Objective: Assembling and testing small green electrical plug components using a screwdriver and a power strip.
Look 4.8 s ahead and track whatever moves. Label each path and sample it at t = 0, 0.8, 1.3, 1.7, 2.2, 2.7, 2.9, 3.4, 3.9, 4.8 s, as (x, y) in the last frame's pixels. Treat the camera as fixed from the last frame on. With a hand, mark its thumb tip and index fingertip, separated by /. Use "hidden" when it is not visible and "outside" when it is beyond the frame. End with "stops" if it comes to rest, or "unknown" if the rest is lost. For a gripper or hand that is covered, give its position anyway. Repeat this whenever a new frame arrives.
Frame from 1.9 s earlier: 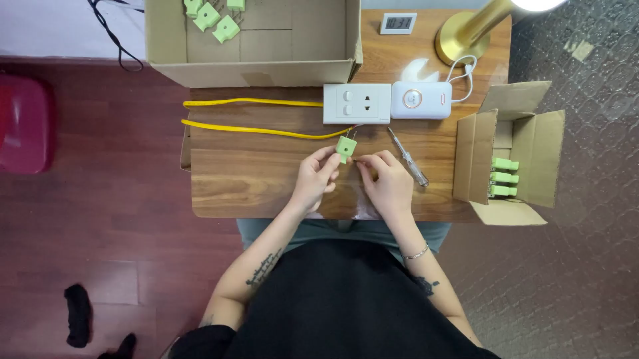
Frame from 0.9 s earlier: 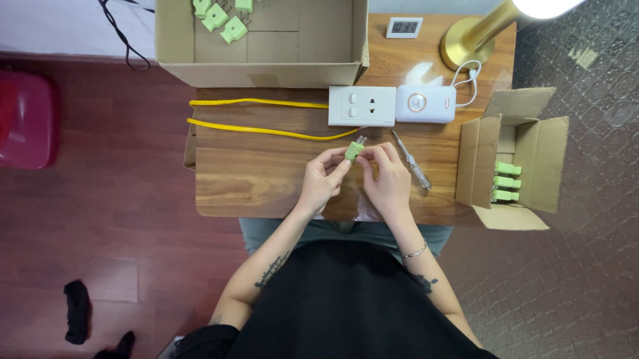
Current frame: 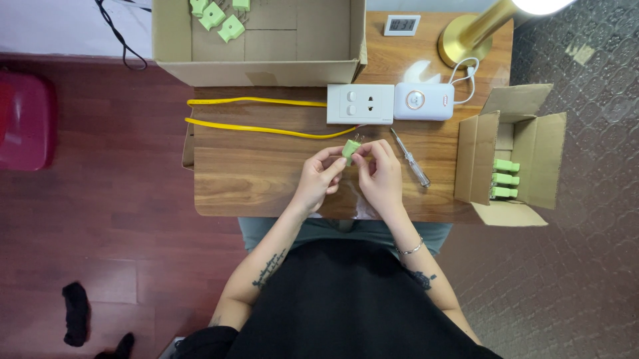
clear tester screwdriver: (410, 159) (410, 159) (409, 158) (412, 158) (391, 183) (382, 181) (382, 181) (380, 177) stops
right hand: (353, 154)/(357, 156) (352, 153)/(357, 151) (411, 165)/(416, 162) (414, 172)/(425, 172) (390, 190)/(395, 184) (386, 190)/(387, 186) (387, 191)/(388, 185) (389, 182)/(382, 177) (392, 178)/(387, 168) (391, 178)/(383, 168)

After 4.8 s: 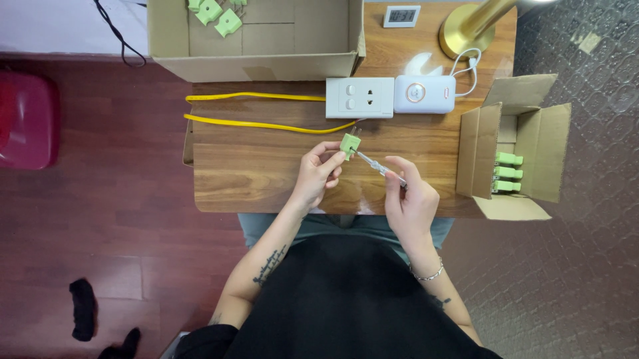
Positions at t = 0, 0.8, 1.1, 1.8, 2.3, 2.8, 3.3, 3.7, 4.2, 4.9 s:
right hand: (391, 172)/(383, 161) (387, 174)/(385, 161) (388, 173)/(387, 171) (391, 172)/(398, 167) (393, 167)/(397, 178) (388, 171)/(391, 165) (382, 166)/(392, 172) (383, 171)/(397, 164) (388, 173)/(394, 171) (392, 167)/(399, 167)

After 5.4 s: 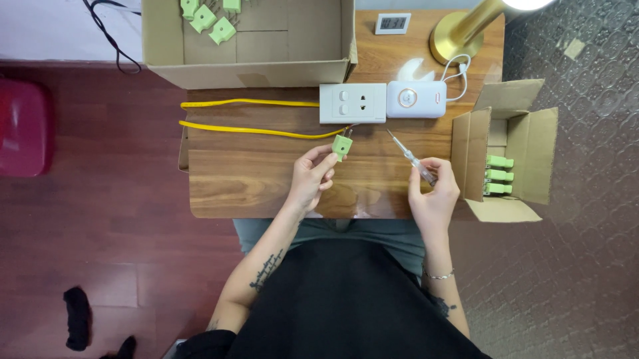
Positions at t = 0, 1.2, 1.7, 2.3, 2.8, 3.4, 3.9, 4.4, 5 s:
green two-pin plug: (341, 147) (549, 151) hidden hidden hidden hidden hidden hidden hidden
green two-pin plug: (223, 31) (223, 31) (223, 31) (223, 31) (223, 31) (223, 31) (223, 31) (229, 26) (239, 21)
left hand: (338, 154)/(339, 145) (539, 158)/(551, 139) (486, 148)/(493, 148) (492, 157)/(488, 154) (493, 149)/(491, 151) (495, 148)/(496, 149) (467, 68)/(462, 71) (227, 32)/(216, 22) (239, 30)/(229, 7)
right hand: (416, 169)/(422, 165) (432, 169)/(433, 157) (438, 171)/(440, 159) (456, 246)/(458, 239) (461, 255)/(465, 251) (437, 166)/(441, 162) (433, 161)/(433, 152) stops

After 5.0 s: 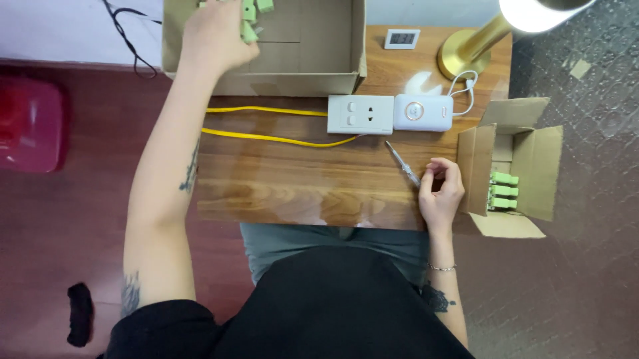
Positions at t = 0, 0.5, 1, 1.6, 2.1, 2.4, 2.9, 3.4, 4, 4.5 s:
clear tester screwdriver: (404, 166) (404, 166) (404, 166) (402, 167) (403, 178) (375, 169) (373, 161) (367, 161) stops
green two-pin plug: (248, 33) (343, 159) (355, 172) (356, 169) (354, 170) stops
left hand: (248, 42)/(239, 20) (341, 168)/(342, 155) (354, 182)/(354, 166) stops
right hand: (433, 171)/(432, 163) (429, 170)/(432, 161) (428, 169)/(429, 163) (407, 182)/(419, 183) (404, 175)/(413, 173) (373, 166)/(384, 162) (368, 160)/(380, 155) (360, 162)/(365, 158) (352, 174)/(366, 162) (370, 164)/(354, 158)

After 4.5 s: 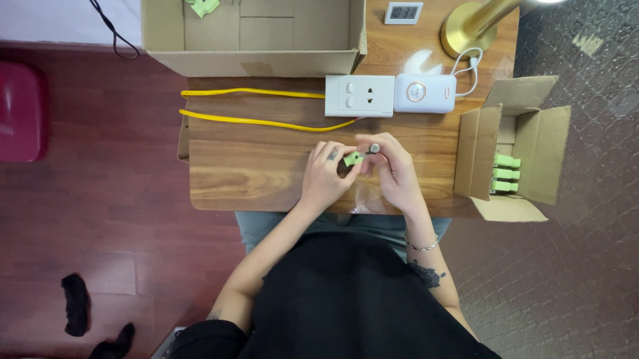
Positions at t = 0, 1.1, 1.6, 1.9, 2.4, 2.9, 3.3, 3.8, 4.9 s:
right hand: (373, 150)/(357, 144) (370, 150)/(358, 138) (352, 160)/(355, 155) (365, 152)/(353, 124) (356, 161)/(355, 152) (355, 167)/(348, 143) (351, 165)/(361, 153) (354, 177)/(360, 145) (363, 157)/(353, 142)

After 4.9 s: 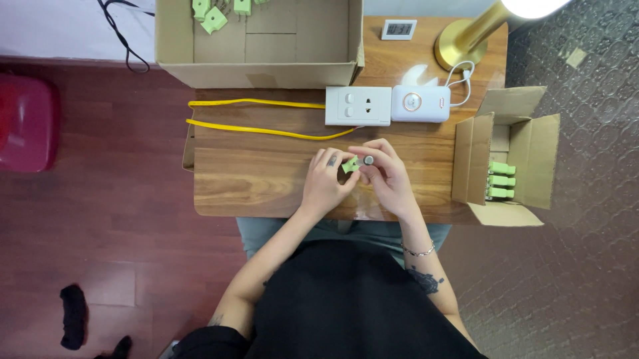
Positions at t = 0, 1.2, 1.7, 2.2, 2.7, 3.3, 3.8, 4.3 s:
clear tester screwdriver: (365, 161) (399, 165) (410, 154) (413, 149) stops
right hand: (362, 163)/(351, 149) (398, 168)/(410, 164) (416, 169)/(423, 162) outside/(467, 344) outside (410, 257)/(426, 266) (362, 177)/(363, 159) (362, 175)/(362, 158)

